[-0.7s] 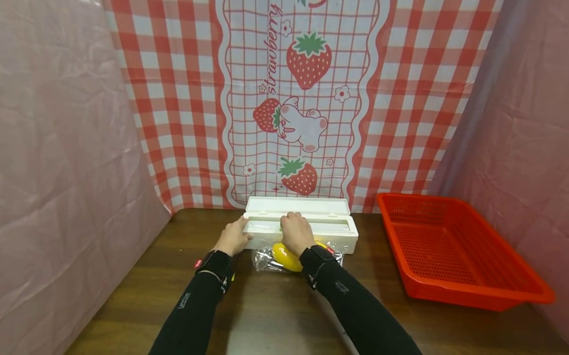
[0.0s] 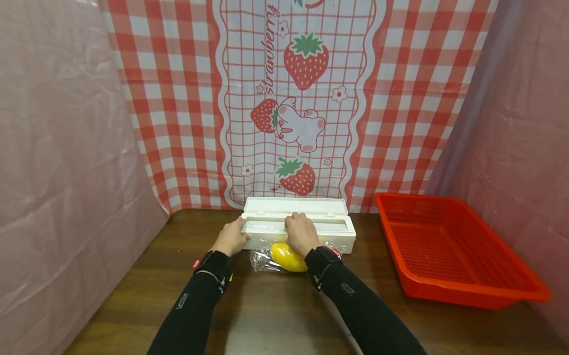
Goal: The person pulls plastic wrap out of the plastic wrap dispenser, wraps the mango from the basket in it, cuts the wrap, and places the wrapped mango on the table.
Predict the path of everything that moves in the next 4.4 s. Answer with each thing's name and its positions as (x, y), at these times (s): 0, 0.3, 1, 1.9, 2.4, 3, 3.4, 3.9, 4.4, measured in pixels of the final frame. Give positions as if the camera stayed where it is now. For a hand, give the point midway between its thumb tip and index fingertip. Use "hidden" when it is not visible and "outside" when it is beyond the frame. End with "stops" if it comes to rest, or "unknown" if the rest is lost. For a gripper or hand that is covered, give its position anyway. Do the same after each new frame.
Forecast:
right hand: (294, 232) (294, 232) (297, 231) (299, 232) (301, 232) (303, 232) (305, 232) (307, 232) (310, 232)

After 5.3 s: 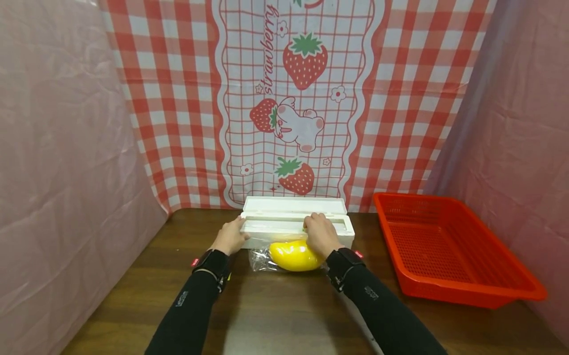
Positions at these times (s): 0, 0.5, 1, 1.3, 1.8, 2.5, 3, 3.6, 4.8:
right hand: (313, 231) (315, 232) (317, 232) (318, 231) (320, 232) (322, 232) (323, 232) (327, 233) (328, 233)

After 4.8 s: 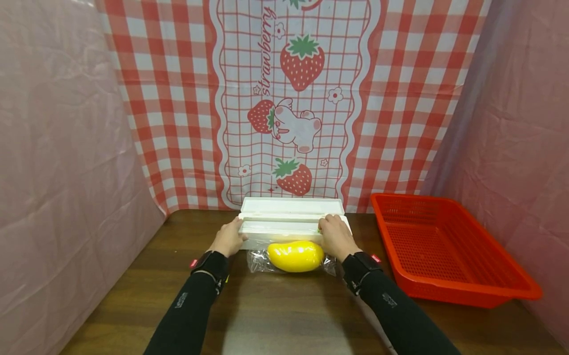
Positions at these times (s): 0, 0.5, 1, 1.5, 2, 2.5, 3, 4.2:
right hand: (326, 234) (323, 231) (328, 232) (331, 231) (332, 232) (333, 232) (334, 231) (339, 232)

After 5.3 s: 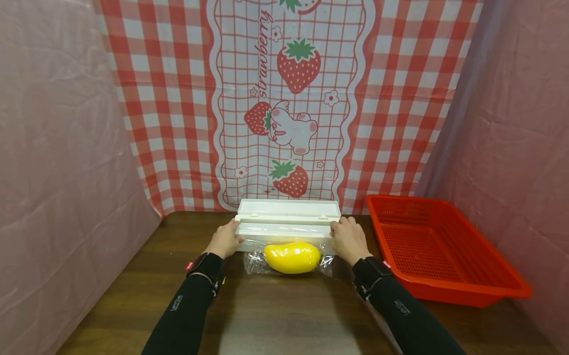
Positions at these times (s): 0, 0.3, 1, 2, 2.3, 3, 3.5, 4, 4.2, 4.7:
clear plastic wrap sheet: (261, 260) (261, 260) (261, 260) (261, 260) (261, 260) (261, 260) (261, 260) (283, 255) stops
left hand: (247, 229) (247, 229) (247, 229) (247, 229) (248, 229) (247, 226) (261, 227) (287, 255) stops
right hand: (337, 234) (337, 234) (339, 234) (344, 233) (345, 234) (339, 231) (318, 241) (309, 255) stops

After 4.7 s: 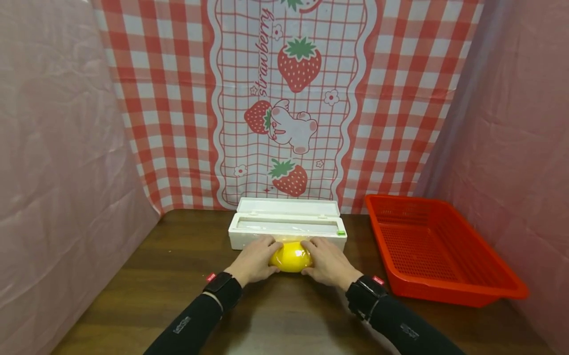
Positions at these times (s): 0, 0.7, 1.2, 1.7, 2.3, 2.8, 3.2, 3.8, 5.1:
yellow mango: (292, 256) (293, 270) (292, 279) (293, 277) (294, 276) (296, 278) (294, 279) (292, 281) (291, 284)
clear plastic wrap sheet: (283, 254) (283, 267) (283, 274) (284, 273) (286, 274) (290, 276) (288, 278) (286, 280) (284, 282)
left hand: (287, 257) (287, 270) (286, 279) (289, 275) (299, 263) (300, 277) (298, 280) (296, 284) (296, 285)
right hand: (306, 257) (308, 268) (309, 278) (309, 274) (301, 259) (298, 272) (299, 280) (299, 282) (300, 285)

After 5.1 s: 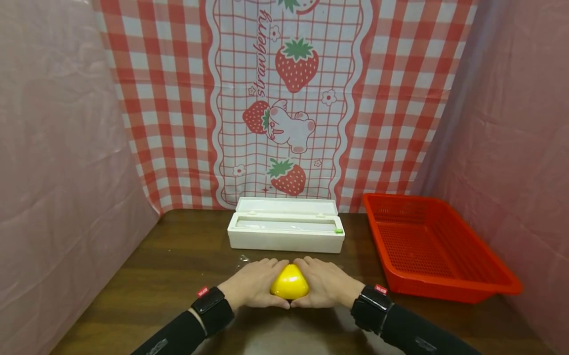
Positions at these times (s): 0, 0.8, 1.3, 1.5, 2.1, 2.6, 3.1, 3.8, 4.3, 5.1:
yellow mango: (290, 282) (289, 273) (295, 262) (297, 259) (296, 253) (292, 249) (286, 257) (283, 259) (281, 266) (284, 274)
clear plastic wrap sheet: (283, 280) (273, 275) (267, 258) (267, 257) (266, 249) (262, 243) (256, 247) (255, 244) (263, 255) (280, 273)
left hand: (295, 282) (275, 272) (262, 261) (258, 266) (264, 269) (269, 263) (274, 252) (271, 236) (275, 233) (288, 257)
right hand: (299, 283) (302, 274) (306, 264) (307, 261) (307, 256) (302, 255) (294, 262) (290, 265) (289, 272) (289, 277)

